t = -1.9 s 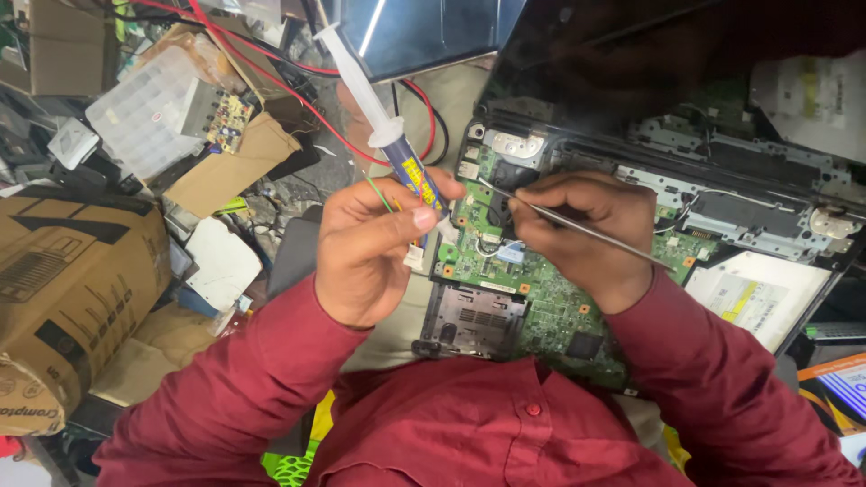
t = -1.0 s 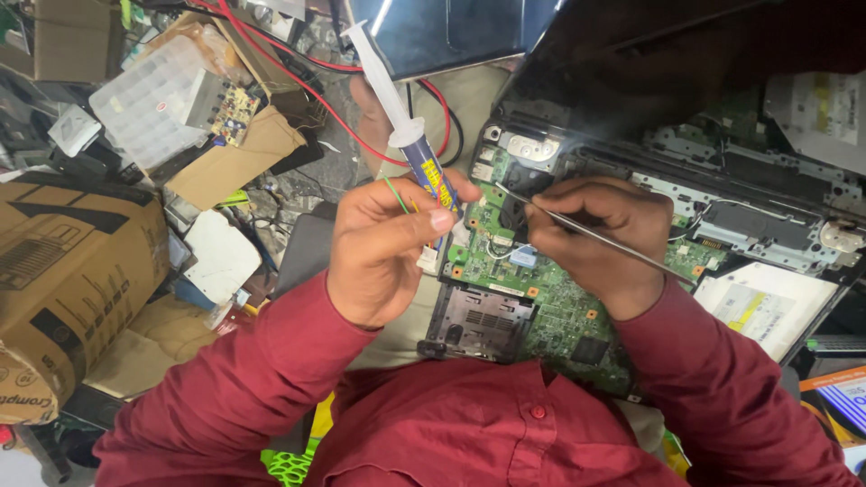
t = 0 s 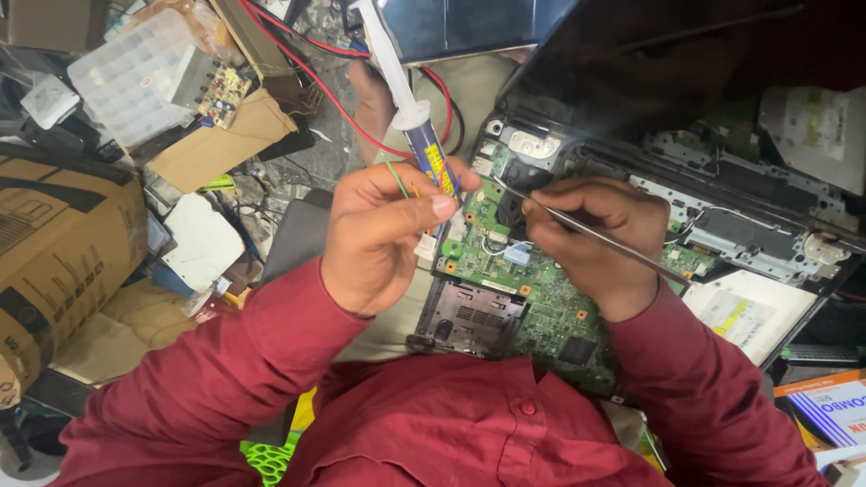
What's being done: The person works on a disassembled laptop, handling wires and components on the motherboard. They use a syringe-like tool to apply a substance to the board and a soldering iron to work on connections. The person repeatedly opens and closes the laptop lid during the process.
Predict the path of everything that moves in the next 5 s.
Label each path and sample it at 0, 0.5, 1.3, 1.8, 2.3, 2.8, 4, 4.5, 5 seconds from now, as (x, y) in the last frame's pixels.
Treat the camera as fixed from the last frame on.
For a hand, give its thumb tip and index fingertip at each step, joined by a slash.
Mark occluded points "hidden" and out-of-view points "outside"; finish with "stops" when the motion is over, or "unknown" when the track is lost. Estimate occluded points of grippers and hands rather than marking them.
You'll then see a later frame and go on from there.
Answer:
flux paste syringe: (413, 118) (411, 115) (395, 123) (394, 127) (394, 125) (388, 124) (385, 137) (404, 118) (515, 234)
metal tweezers: (593, 231) (593, 231) (591, 243) (583, 239) (593, 237) (594, 235) (666, 311) hidden hidden
connector with colored wires: (413, 202) (410, 199) (404, 209) (404, 206) (402, 205) (399, 203) (392, 213) hidden hidden
left hand: (439, 210)/(440, 204) (436, 209)/(438, 203) (419, 216)/(422, 209) (417, 218)/(421, 209) (418, 217)/(421, 208) (410, 215)/(416, 211) (427, 221)/(432, 216) (445, 210)/(446, 211) (493, 331)/(489, 319)
right hand: (529, 206)/(540, 195) (532, 205)/(543, 194) (531, 218)/(543, 198) (525, 216)/(535, 197) (534, 214)/(544, 193) (529, 211)/(540, 192) (602, 285)/(628, 255) unknown

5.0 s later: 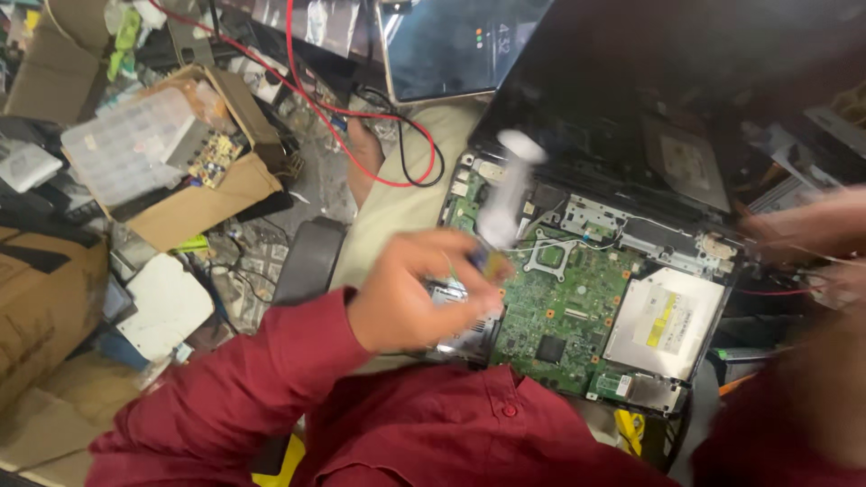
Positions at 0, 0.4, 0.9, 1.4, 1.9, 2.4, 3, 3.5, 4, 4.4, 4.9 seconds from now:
flux paste syringe: (498, 223) (571, 257) (643, 196) (614, 193) (611, 196) (607, 198) (626, 189) (606, 193) (592, 195) (603, 202) (528, 203)
connector with colored wires: hidden hidden (418, 195) (430, 202) (430, 203) (431, 203) (425, 207) (424, 210) (418, 208) (426, 207) (431, 214)
left hand: (487, 303)/(483, 295) (493, 324)/(491, 315) (443, 205)/(439, 207) (446, 211)/(438, 211) (444, 211)/(435, 210) (444, 213)/(434, 211) (440, 217)/(434, 217) (439, 221)/(424, 228) (432, 223)/(426, 225) (435, 223)/(433, 220) (440, 228)/(444, 222)

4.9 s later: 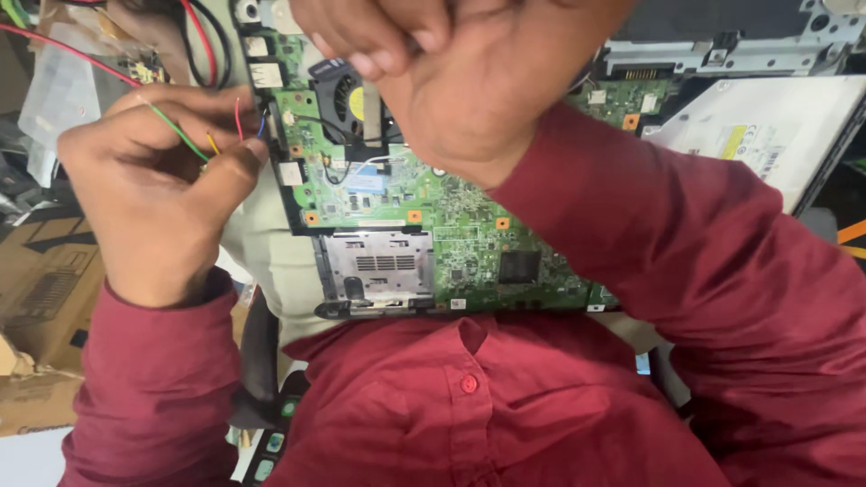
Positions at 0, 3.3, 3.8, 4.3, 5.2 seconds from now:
connector with colored wires: (214, 142) (216, 149) (218, 147) (214, 146) (256, 133)
left hand: (251, 154)/(245, 146) (243, 164)/(238, 164) (243, 166)/(239, 165) (244, 156)/(235, 156) (287, 147)/(277, 141)

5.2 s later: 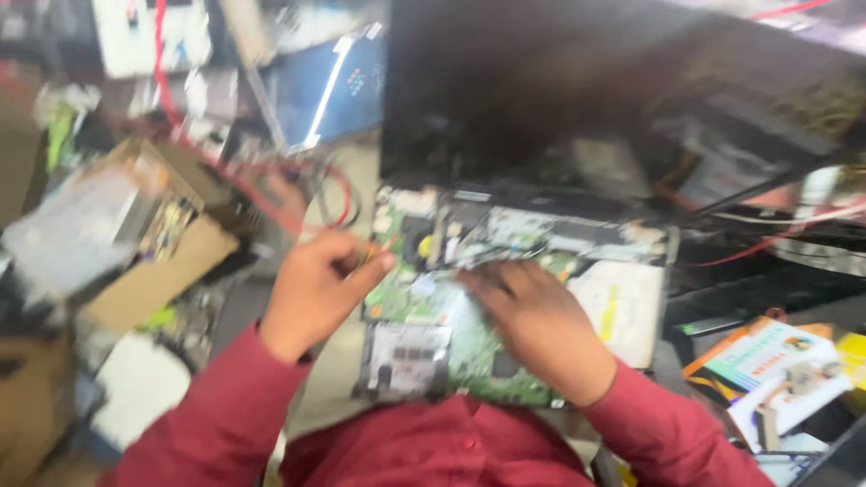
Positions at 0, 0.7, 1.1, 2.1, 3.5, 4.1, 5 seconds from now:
connector with colored wires: (368, 254) (368, 235) (368, 234) (365, 249) (354, 254) (361, 257) (367, 263)
left hand: (388, 264)/(376, 261) (389, 232)/(380, 223) (391, 229)/(382, 217) (389, 243)/(378, 230) (376, 259)/(369, 249) stops

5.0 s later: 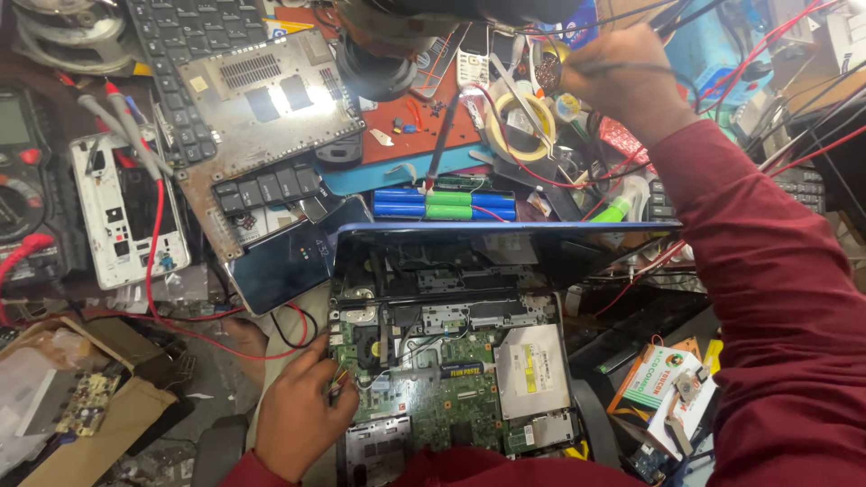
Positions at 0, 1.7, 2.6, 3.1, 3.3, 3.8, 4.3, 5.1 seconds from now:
connector with colored wires: (337, 386) (326, 362) (338, 346) (345, 349) stops
black soldering iron: (602, 70) hidden (472, 340) (461, 329) (451, 323) (435, 317) (425, 310) (488, 325)
left hand: (349, 380)/(338, 376) (346, 354)/(336, 351) (345, 346)/(328, 350) (354, 347)/(340, 354) (353, 345)/(341, 358) stops
right hand: (538, 62)/(551, 63) (583, 359)/(601, 361) (460, 346)/(476, 340) (452, 338)/(469, 330) (441, 330)/(466, 321) (430, 319)/(451, 307) (423, 314)/(438, 297) (484, 333)/(516, 310)

